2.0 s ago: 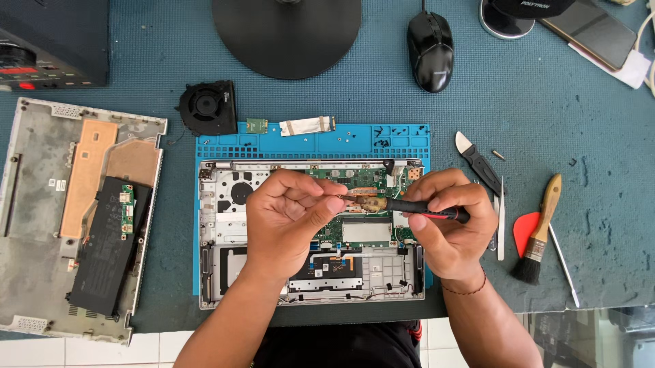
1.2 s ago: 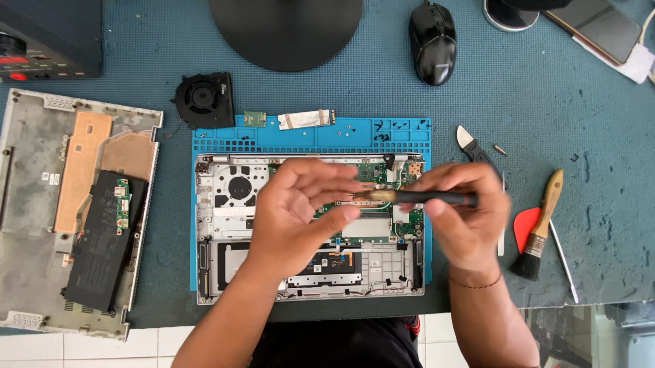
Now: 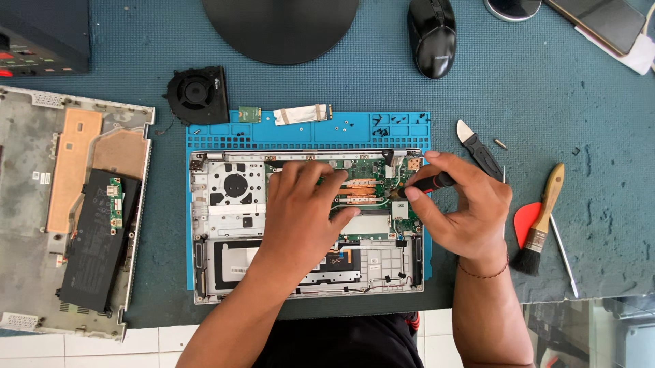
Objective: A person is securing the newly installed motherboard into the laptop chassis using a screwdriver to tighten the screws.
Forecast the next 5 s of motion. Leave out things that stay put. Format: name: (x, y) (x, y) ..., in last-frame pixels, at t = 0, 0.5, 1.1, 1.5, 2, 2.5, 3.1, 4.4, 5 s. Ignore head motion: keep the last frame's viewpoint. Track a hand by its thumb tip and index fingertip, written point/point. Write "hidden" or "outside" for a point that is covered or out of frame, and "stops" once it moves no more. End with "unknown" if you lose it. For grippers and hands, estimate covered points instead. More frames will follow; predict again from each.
black and red screwdriver: (420, 186) (419, 187) (410, 190) (408, 193) (403, 193) (401, 192) stops
left hand: (354, 209)/(343, 177) (360, 211)/(358, 184) (356, 202)/(358, 192) stops
right hand: (409, 186)/(429, 153) (408, 187)/(428, 156) (394, 191)/(409, 165) (403, 198)/(412, 162) (406, 197)/(405, 167) (405, 197)/(402, 172) (407, 198)/(401, 179) stops

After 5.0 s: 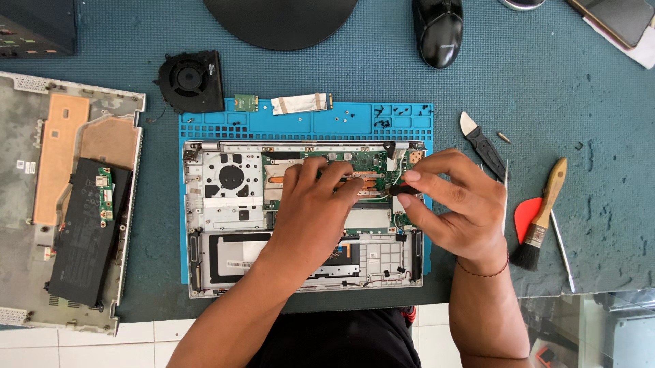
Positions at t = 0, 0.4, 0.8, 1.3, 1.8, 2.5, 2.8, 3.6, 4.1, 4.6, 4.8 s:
black and red screwdriver: (401, 189) (401, 189) (404, 186) (432, 177) (427, 183) (418, 186) (423, 197) (412, 191) (437, 201) stops
left hand: (353, 197)/(360, 186) (350, 199)/(359, 186) (350, 198)/(360, 184) (381, 208)/(378, 174) (377, 206)/(377, 197) (375, 205)/(374, 194) (376, 205)/(374, 204) (373, 210)/(373, 205) (339, 181)/(351, 175) (347, 186)/(358, 177) (350, 195)/(357, 178)
right hand: (405, 192)/(404, 175) (410, 190)/(404, 171) (410, 188)/(408, 169) (455, 177)/(495, 142) (459, 187)/(492, 169) (446, 193)/(478, 168) (452, 208)/(493, 214) (433, 197)/(468, 175) (470, 218)/(520, 228) (467, 217)/(515, 223) (476, 214)/(520, 217)

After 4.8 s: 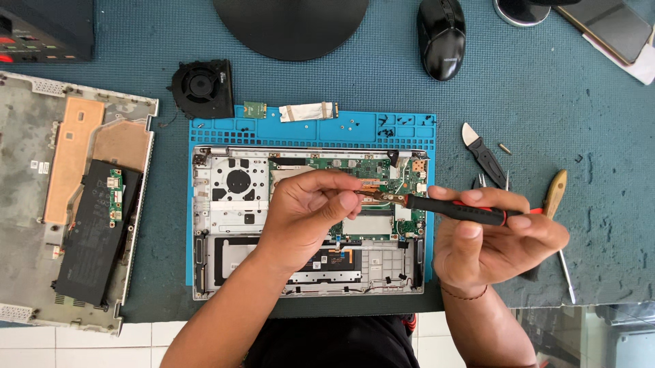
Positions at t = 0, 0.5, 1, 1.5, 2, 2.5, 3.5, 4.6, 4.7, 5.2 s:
black and red screwdriver: (438, 206) (434, 205) (431, 200) (428, 189) (395, 181) (356, 172) (351, 176) stops
left hand: (353, 202)/(360, 186) (356, 205)/(356, 193) (356, 202)/(356, 189) (364, 223)/(358, 172) (342, 207)/(337, 197) (348, 239)/(352, 210) (351, 235)/(358, 207) (333, 206)/(330, 182) (333, 206)/(333, 183) (332, 211)/(333, 188)
right hand: (475, 223)/(518, 226) (478, 221)/(520, 220) (474, 213)/(510, 200) (471, 191)/(491, 174) (399, 188)/(434, 159) (356, 175)/(369, 143) (350, 178)/(358, 151) stops

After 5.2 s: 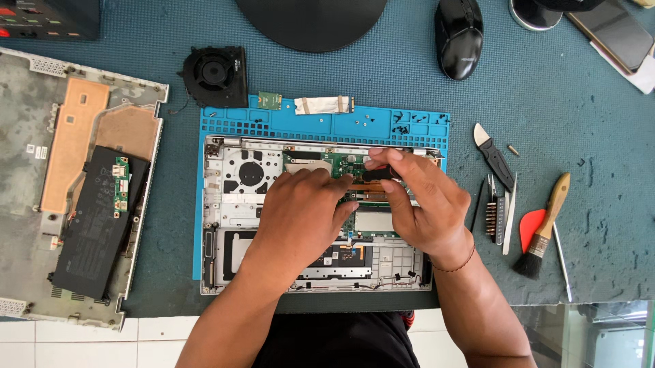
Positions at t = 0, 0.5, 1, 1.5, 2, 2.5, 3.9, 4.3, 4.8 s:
black and red screwdriver: (378, 175) (377, 175) (375, 179) (381, 179) (422, 159) (429, 163) (382, 173) (377, 170) (373, 173)
left hand: (348, 206)/(349, 183) (350, 205)/(350, 182) (348, 196)/(351, 180) (341, 184)/(346, 173) (361, 188)/(363, 177) (363, 186)/(367, 184) (346, 205)/(342, 181) (368, 245)/(371, 207) (373, 234)/(375, 200)
right hand: (381, 175)/(387, 145) (378, 176)/(383, 148) (377, 182)/(389, 165) (382, 182)/(402, 163) (459, 147)/(487, 119) (464, 153)/(496, 130) (381, 176)/(402, 145) (381, 175)/(389, 137) (375, 177)/(376, 148)

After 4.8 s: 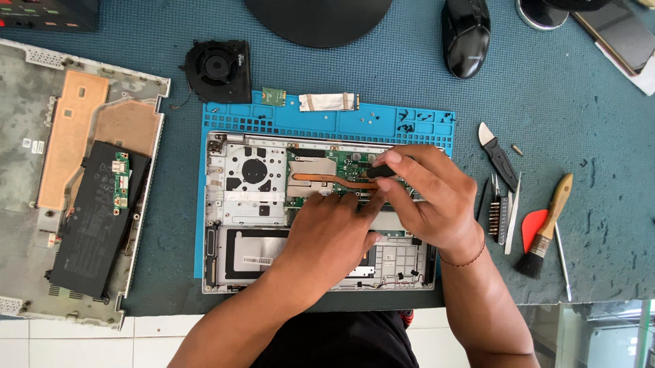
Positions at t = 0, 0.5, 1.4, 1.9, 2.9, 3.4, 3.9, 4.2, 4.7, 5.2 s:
left hand: (378, 233)/(380, 199) (371, 229)/(380, 198) (354, 214)/(354, 186) (349, 214)/(351, 192) (348, 213)/(349, 186) stops
right hand: (382, 176)/(385, 147) (375, 174)/(388, 141) (377, 181)/(377, 161) (386, 177)/(376, 162) (390, 177)/(381, 159) (387, 177)/(381, 159) (387, 178)/(379, 160) (379, 182)/(380, 164) (380, 184)/(380, 164) (374, 190)/(373, 176)

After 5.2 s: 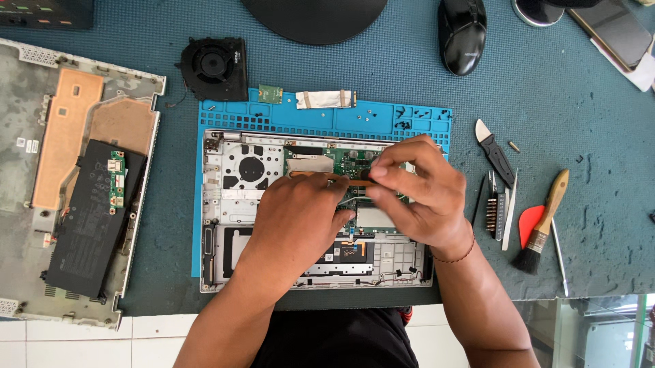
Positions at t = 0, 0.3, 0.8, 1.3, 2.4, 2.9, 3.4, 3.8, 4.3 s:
right hand: (372, 187)/(371, 173) (383, 175)/(372, 161) (385, 175)/(376, 159) (375, 183)/(373, 169) (385, 174)/(376, 160) (370, 183)/(366, 177) (377, 176)/(371, 163) (385, 170)/(380, 152) (385, 174)/(377, 156)

